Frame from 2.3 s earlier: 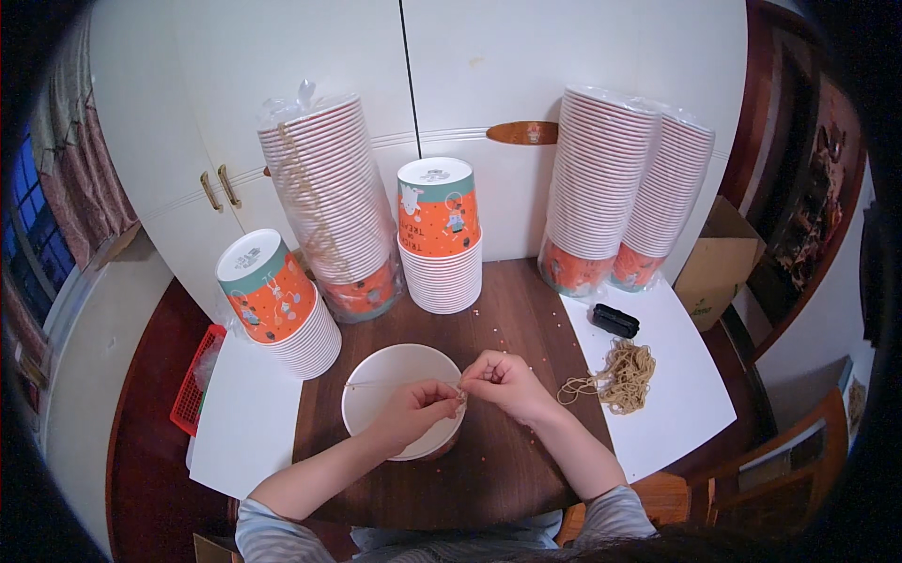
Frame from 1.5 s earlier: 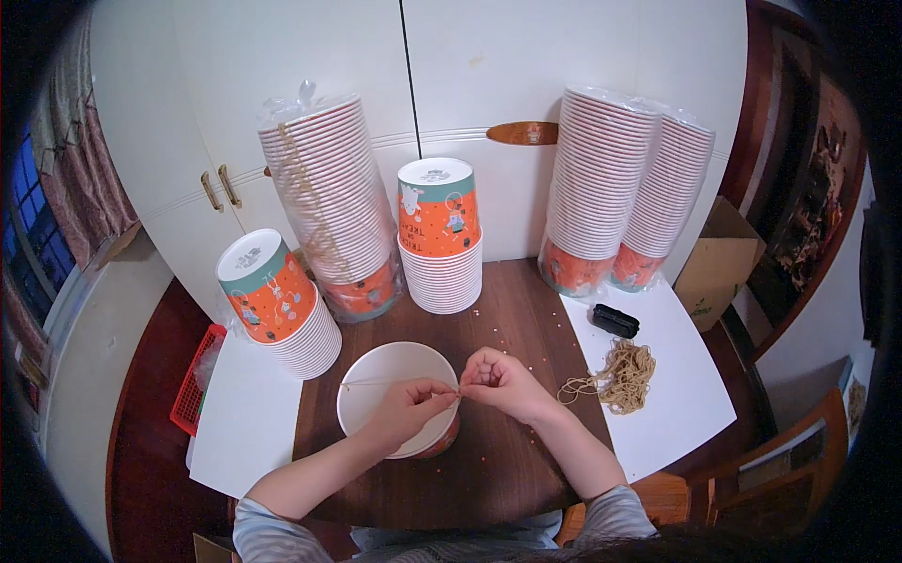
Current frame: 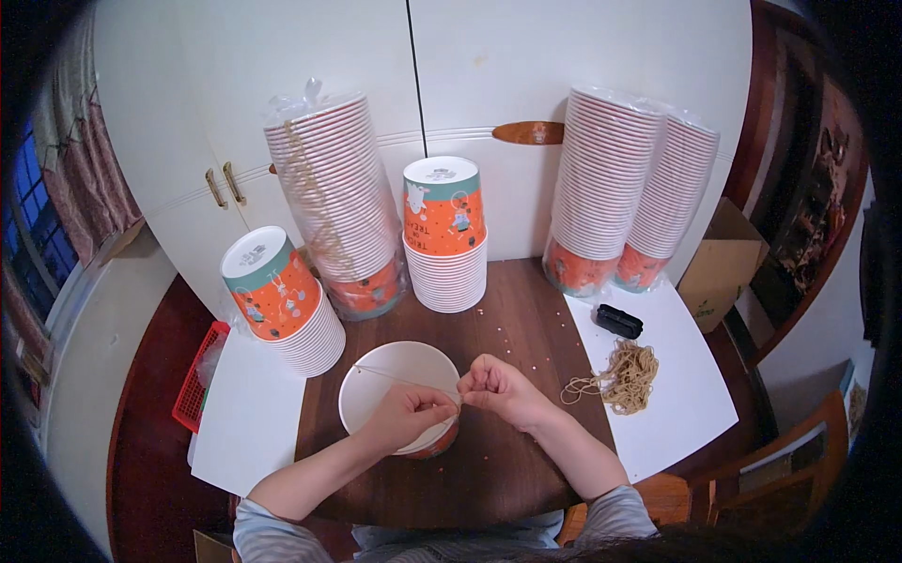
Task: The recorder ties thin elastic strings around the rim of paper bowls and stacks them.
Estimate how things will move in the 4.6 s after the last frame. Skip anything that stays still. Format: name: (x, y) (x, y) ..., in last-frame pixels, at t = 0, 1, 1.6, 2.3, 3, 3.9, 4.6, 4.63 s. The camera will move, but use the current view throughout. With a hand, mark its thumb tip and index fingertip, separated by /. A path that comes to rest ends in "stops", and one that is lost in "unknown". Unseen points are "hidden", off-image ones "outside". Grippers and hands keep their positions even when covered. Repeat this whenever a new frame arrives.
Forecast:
orange and teal paper bucket: (400, 400) (401, 399) (400, 399) (411, 410) (411, 414) (414, 424) stops
thin tan string: (397, 379) (396, 391) (404, 394) (440, 473) (401, 475) (415, 486) (423, 486) (424, 486)
left hand: (451, 411)/(454, 411) (435, 418)/(436, 411) (434, 410)/(434, 404) (424, 474)/(424, 468) (458, 491)/(455, 474) (463, 491)/(470, 481) (462, 499)/(462, 486) (460, 501)/(457, 490)
right hand: (465, 399)/(477, 383) (471, 428)/(464, 421) (455, 422)/(450, 414) (472, 452)/(464, 446) (469, 462)/(473, 452) (474, 454)/(471, 453) (478, 443)/(479, 439) (481, 440)/(482, 438)

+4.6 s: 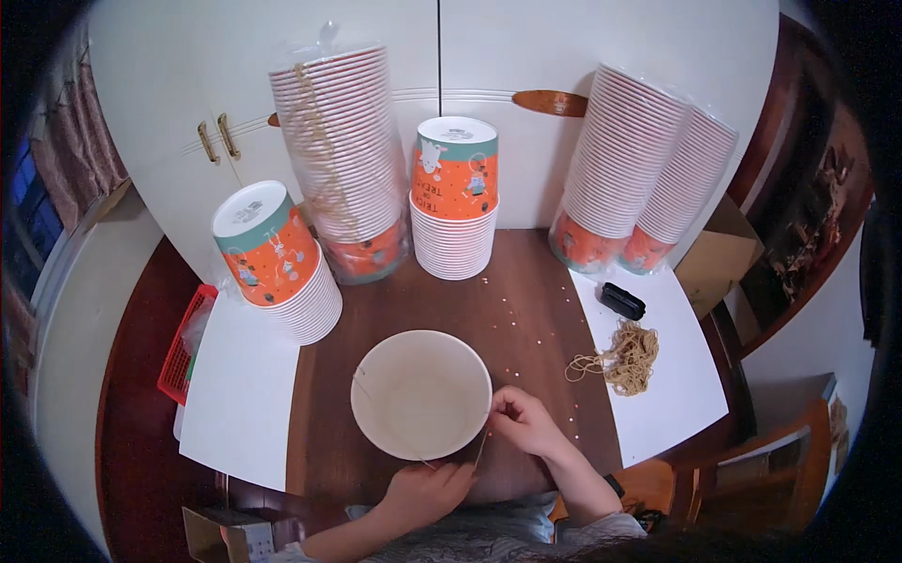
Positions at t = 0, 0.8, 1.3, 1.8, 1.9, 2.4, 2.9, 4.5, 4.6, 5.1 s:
orange and teal paper bucket: (421, 396) (432, 378) (412, 333) (385, 333) (389, 341) (388, 318) (386, 302) stops
orange and teal paper bucket: (455, 169) (455, 169) (455, 169) (455, 169) (455, 169) (455, 169) (455, 169) (464, 156) (464, 155) (459, 132)
thin tan string: (428, 464) (452, 365) (465, 301) (437, 325) (446, 317) (450, 311) stops
left hand: (465, 480)/(463, 469) (402, 425)/(403, 407) (389, 396)/(367, 342) (358, 358)/(363, 351) (353, 366)/(359, 360) (345, 334)/(353, 329) (359, 328)/(364, 306) (457, 150)/(440, 128) (456, 148)/(440, 127) (449, 104)/(442, 105)
right hand: (486, 417)/(488, 414) (447, 432)/(445, 412) (473, 330)/(456, 330) (457, 332)/(455, 318) (462, 321)/(460, 310) (465, 300)/(459, 293) (441, 344)/(437, 331) (442, 335)/(439, 328) stops

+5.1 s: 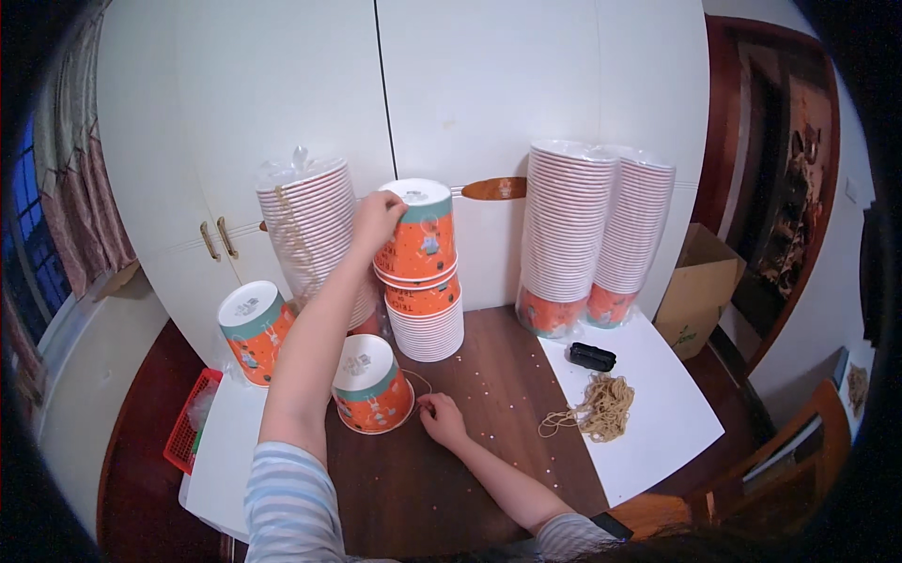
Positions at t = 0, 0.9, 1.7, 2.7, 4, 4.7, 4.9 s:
orange and teal paper bucket: (416, 231) (447, 297) (484, 399) (475, 400) (454, 417) (452, 410) (452, 410)
thin tan string: hidden hidden hidden hidden (534, 372) (479, 389) (443, 393)
tangled tan string: (557, 421) (557, 421) (557, 421) (557, 421) (541, 370) (534, 380) (566, 364)
left hand: (405, 207)/(400, 208) (357, 284)/(373, 284) (428, 399)/(433, 391) (428, 398)/(422, 392) (425, 410)/(420, 402) (415, 386)/(423, 391) (350, 368)/(360, 376)
right hand: (425, 407)/(423, 398) (449, 386)/(447, 380) (524, 407)/(531, 379) (541, 415)/(532, 383) (546, 350)/(547, 349) (588, 328)/(588, 334) (631, 322)/(629, 327)

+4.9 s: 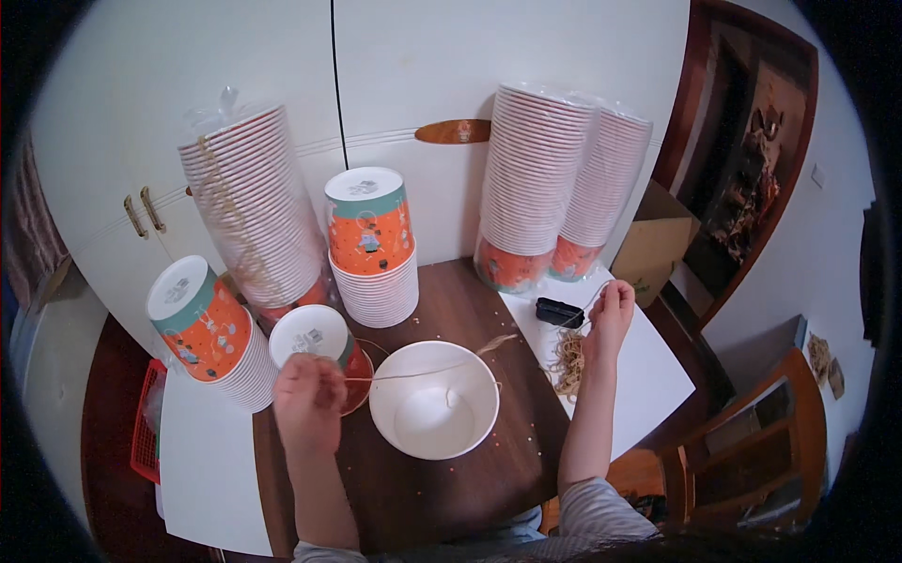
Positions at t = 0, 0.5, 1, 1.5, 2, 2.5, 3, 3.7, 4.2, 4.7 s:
thin tan string: (416, 373) (360, 415) (347, 404) (311, 413) (344, 440) (394, 452) (392, 436) (459, 401) (431, 405) (446, 406)
tangled tan string: (543, 327) (538, 342) (533, 342) (540, 351) (511, 344) stops
left hand: (305, 359)/(318, 366) (270, 371)/(290, 380) (214, 376)/(230, 377) (189, 377)/(199, 372) (286, 381)/(303, 388) (397, 402)/(410, 403) (395, 392)/(405, 394) (457, 457)/(449, 454) (425, 409)/(420, 392) (439, 409)/(436, 400)
right hand: (610, 281)/(607, 286) (473, 383)/(464, 362) (494, 365)/(488, 362) (595, 284)/(595, 280) (475, 358)/(469, 348) (420, 437)/(409, 378) (436, 413)/(417, 406) (477, 356)/(454, 363) (442, 407)/(435, 397) (456, 409)/(453, 399)

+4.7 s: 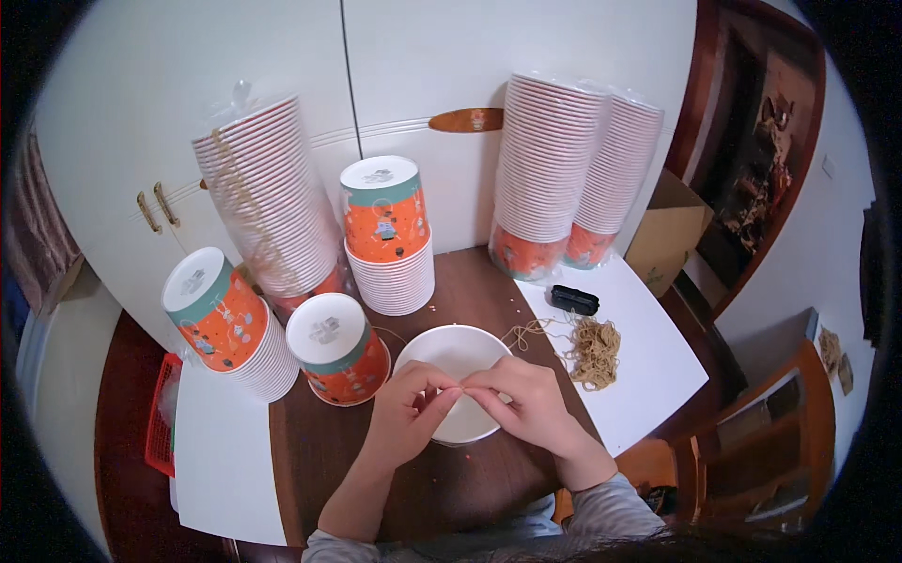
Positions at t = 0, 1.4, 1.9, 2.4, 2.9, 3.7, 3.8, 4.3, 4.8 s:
orange and teal paper bucket: (455, 383) (456, 360) (455, 360) (435, 349) (436, 349) (402, 387) (394, 389) (393, 389) (405, 402)
thin tan string: (462, 390) (470, 430) (471, 432) (513, 415) (517, 412) (505, 419) stops
left hand: (456, 393)/(453, 384) (461, 394)/(457, 388) (466, 398)/(459, 393) (465, 397)/(461, 392) (464, 408)/(464, 399) (453, 404)/(449, 405) (449, 403)/(446, 404) (443, 405)/(436, 401) (460, 416)/(458, 415)
right hand: (472, 393)/(469, 383) (497, 359)/(501, 354) (500, 358)/(506, 352) (499, 361)/(506, 355) (501, 368)/(500, 353) (467, 402)/(463, 390) (462, 402)/(457, 392) (458, 399)/(453, 389) (477, 409)/(468, 402)

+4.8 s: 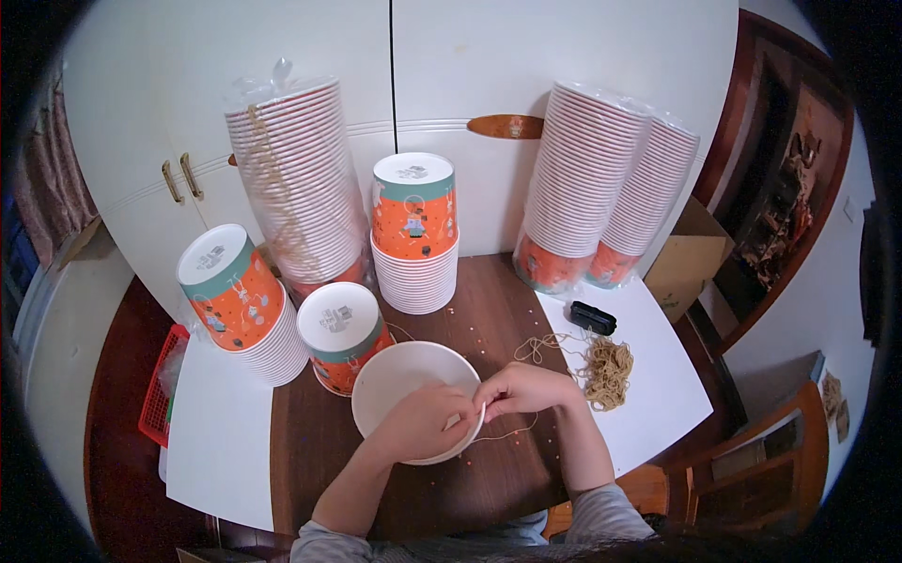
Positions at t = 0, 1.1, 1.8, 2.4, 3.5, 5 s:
thin tan string: (516, 431) (510, 408) (490, 405) (468, 416) (496, 414) (497, 413)
left hand: (472, 423)/(469, 422) (480, 408)/(477, 396) (481, 408)/(482, 407) (468, 404)/(466, 398) (473, 418)/(467, 412) (479, 398)/(478, 406)
right hand: (488, 417)/(480, 410) (505, 411)/(495, 401) (504, 403)/(494, 396) (485, 429)/(485, 419) (491, 393)/(497, 371) (490, 398)/(493, 384)

